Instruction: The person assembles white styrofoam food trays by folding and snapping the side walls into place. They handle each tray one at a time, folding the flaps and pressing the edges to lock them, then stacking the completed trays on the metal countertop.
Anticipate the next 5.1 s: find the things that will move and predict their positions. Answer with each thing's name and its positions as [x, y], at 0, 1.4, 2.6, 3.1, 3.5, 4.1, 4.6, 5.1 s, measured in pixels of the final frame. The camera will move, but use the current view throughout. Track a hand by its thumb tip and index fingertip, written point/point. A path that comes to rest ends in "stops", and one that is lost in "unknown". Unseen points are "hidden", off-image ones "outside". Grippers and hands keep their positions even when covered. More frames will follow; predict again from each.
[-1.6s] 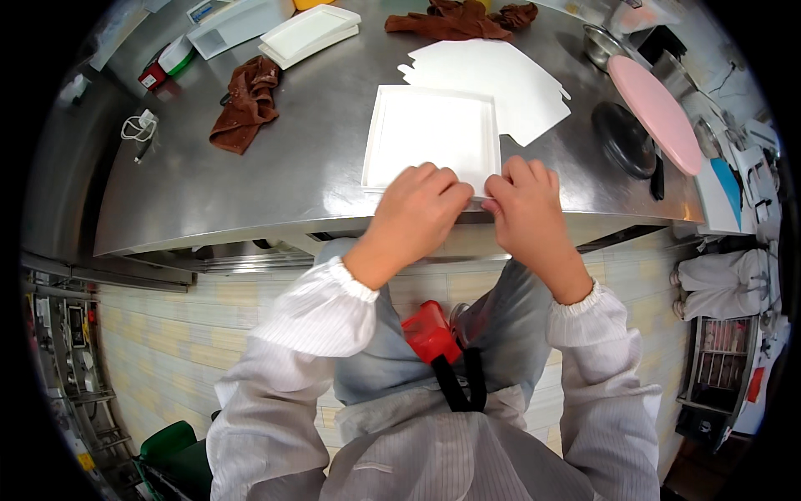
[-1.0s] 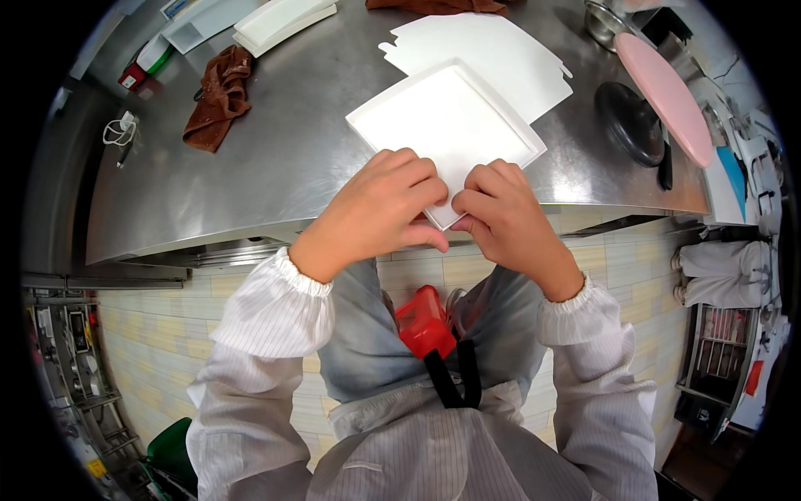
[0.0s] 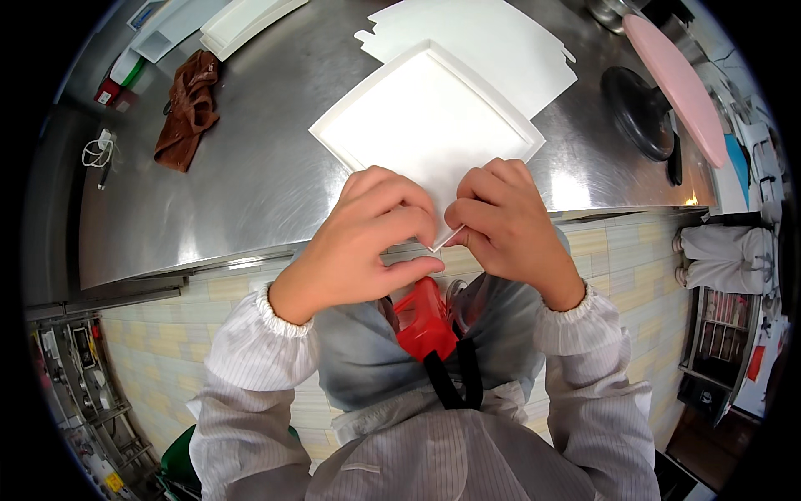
white folded square tray: [428, 138] outside [222, 13] [219, 20] stops
white die-cut tray blank: [482, 45] [482, 45] [482, 45] [482, 45] [485, 47] [479, 92] [471, 121] [481, 126]
white die-cut tray blanks: [484, 45] [484, 45] [484, 45] [484, 45] [485, 47] [480, 92] [472, 122] [482, 127]
left hand: [435, 266]/[417, 245] [250, 45]/[234, 49] [271, 47]/[248, 42] [266, 94]/[252, 92] [401, 51]/[367, 49] [400, 97]/[381, 99] [431, 190]/[432, 186] [438, 187]/[437, 155]
right hand: [458, 231]/[462, 226] [553, 151]/[555, 153] [554, 149]/[558, 151] [496, 132]/[515, 96] [481, 138]/[495, 108] [458, 216]/[483, 154] [510, 202]/[500, 189] [506, 191]/[512, 179]

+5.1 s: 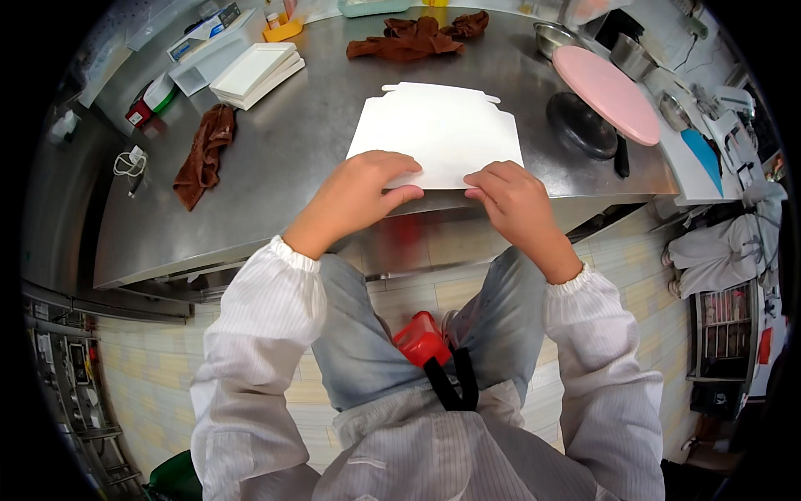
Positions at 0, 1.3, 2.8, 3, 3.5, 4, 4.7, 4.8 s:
white die-cut tray blank: [436, 138] [438, 164] [425, 123] [434, 131] [428, 129] [428, 136] [430, 148] [429, 149]
white die-cut tray blanks: [436, 138] [438, 162] [425, 121] [434, 128] [428, 127] [428, 134] [430, 146] [429, 147]
left hand: [418, 193]/[416, 171] [418, 236]/[419, 219] [439, 187]/[427, 159] [434, 197]/[435, 173] [426, 174]/[428, 168] [432, 202]/[430, 191] [427, 228]/[432, 205] [423, 231]/[430, 205]
right hand: [469, 193]/[472, 185] [484, 228]/[474, 213] [450, 182]/[465, 165] [454, 192]/[463, 175] [467, 172]/[469, 167] [467, 183]/[473, 185] [471, 225]/[461, 200] [470, 227]/[461, 200]

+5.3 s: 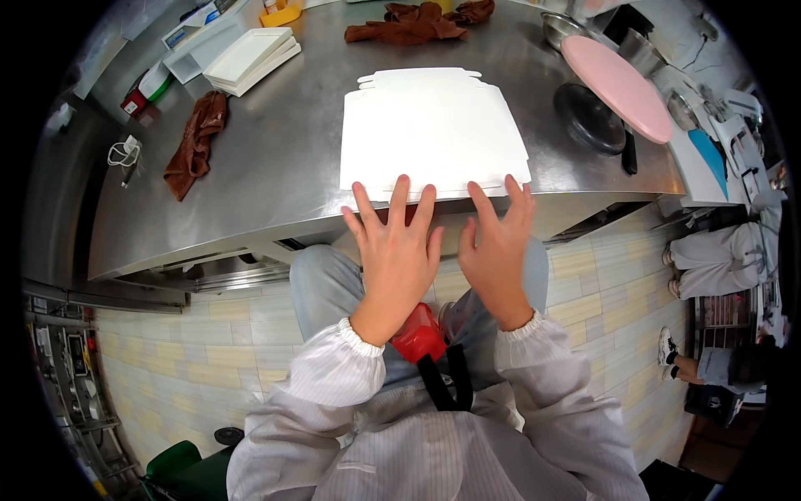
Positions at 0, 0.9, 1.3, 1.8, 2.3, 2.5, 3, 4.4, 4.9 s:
white die-cut tray blank: [432, 133] [428, 131] [430, 127] [428, 129] [427, 131] [427, 142] [424, 154] [425, 151] [419, 139]
white die-cut tray blanks: [432, 130] [429, 129] [431, 126] [430, 128] [428, 129] [428, 140] [426, 152] [429, 140] [422, 133]
left hand: [431, 230]/[426, 190] [437, 218]/[433, 190] [442, 210]/[438, 182] [437, 207]/[438, 183] [430, 204]/[437, 190] [426, 217]/[434, 205] [429, 234]/[437, 219] [406, 202]/[409, 198] [406, 215]/[414, 200]
right hand: [475, 222]/[474, 187] [460, 218]/[474, 182] [458, 216]/[460, 183] [471, 205]/[471, 180] [463, 206]/[462, 198] [464, 220]/[460, 203] [467, 232]/[463, 215] [442, 224]/[436, 201] [447, 203]/[442, 193]

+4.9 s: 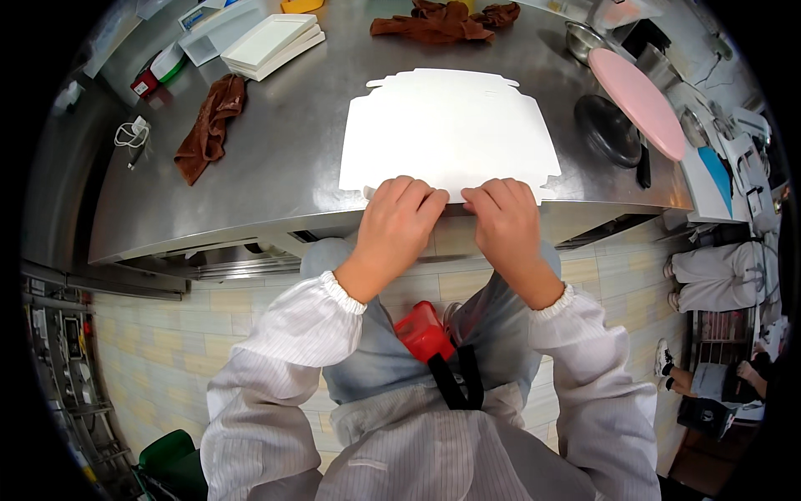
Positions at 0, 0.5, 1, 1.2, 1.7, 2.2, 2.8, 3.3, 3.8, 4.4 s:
white die-cut tray blank: [448, 138] [444, 151] [441, 128] [440, 131] [442, 131] [439, 131] [438, 131] [443, 135] [438, 138] [421, 158]
left hand: [431, 213]/[440, 198] [399, 222]/[421, 206] [403, 193]/[426, 177] [404, 200]/[422, 189] [408, 182]/[399, 180] [388, 192]/[372, 178] [435, 199]/[426, 185] [420, 220]/[442, 196] [397, 182]/[413, 177] [419, 241]/[431, 215]
right hand: [471, 203]/[468, 194] [472, 224]/[464, 205] [475, 188]/[478, 165] [464, 197]/[463, 180] [454, 190]/[475, 189] [482, 188]/[500, 185] [449, 197]/[460, 181] [489, 217]/[475, 194] [506, 206]/[506, 167] [455, 224]/[451, 203]

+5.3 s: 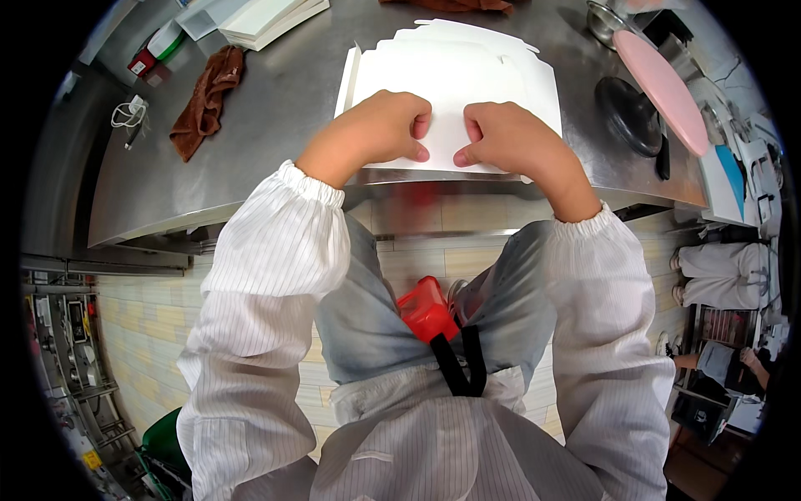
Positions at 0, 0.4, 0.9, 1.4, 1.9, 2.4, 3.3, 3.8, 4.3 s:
white die-cut tray blank: [438, 106] [443, 109] [439, 99] [419, 115] [427, 114] [422, 111] [437, 110] [425, 93] [398, 103]
left hand: [421, 153]/[405, 139] [399, 167]/[382, 145] [430, 153]/[432, 144] [436, 183]/[440, 168] [433, 184]/[441, 172] [426, 165]/[431, 161] [387, 164]/[373, 145] [383, 154]/[393, 145] [297, 117]/[304, 120]
right hand: [461, 160]/[481, 145] [486, 167]/[508, 149] [450, 157]/[463, 148] [458, 164]/[464, 168] [464, 189]/[462, 174] [453, 166]/[462, 160] [473, 166]/[492, 155] [444, 189]/[456, 153] [429, 190]/[421, 159]

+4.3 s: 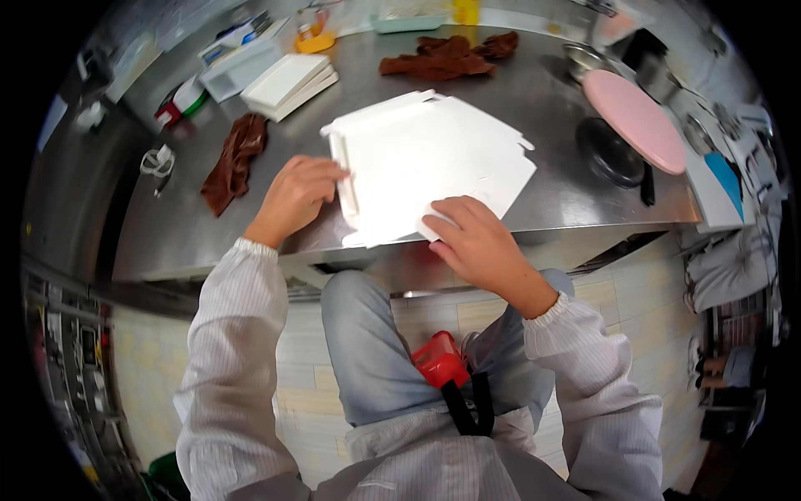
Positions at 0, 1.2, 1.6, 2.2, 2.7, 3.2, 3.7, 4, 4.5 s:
white die-cut tray blank: [407, 173] [370, 171] [369, 165] [400, 188] [390, 175] [395, 164] [396, 166] [397, 162] [396, 175]
left hand: [323, 185]/[329, 187] [391, 246]/[397, 221] [344, 235]/[362, 214] [385, 263]/[394, 250] [386, 222]/[383, 220] [387, 216]/[371, 202] [348, 219]/[343, 193] [399, 219]/[391, 194] [403, 232]/[394, 215]
right hand: [436, 248]/[428, 221] [504, 219]/[512, 199] [430, 249]/[451, 222] [446, 255]/[438, 239] [426, 214]/[442, 213] [419, 203]/[453, 194] [444, 201]/[467, 181] [410, 209]/[426, 181] [421, 220]/[435, 208]

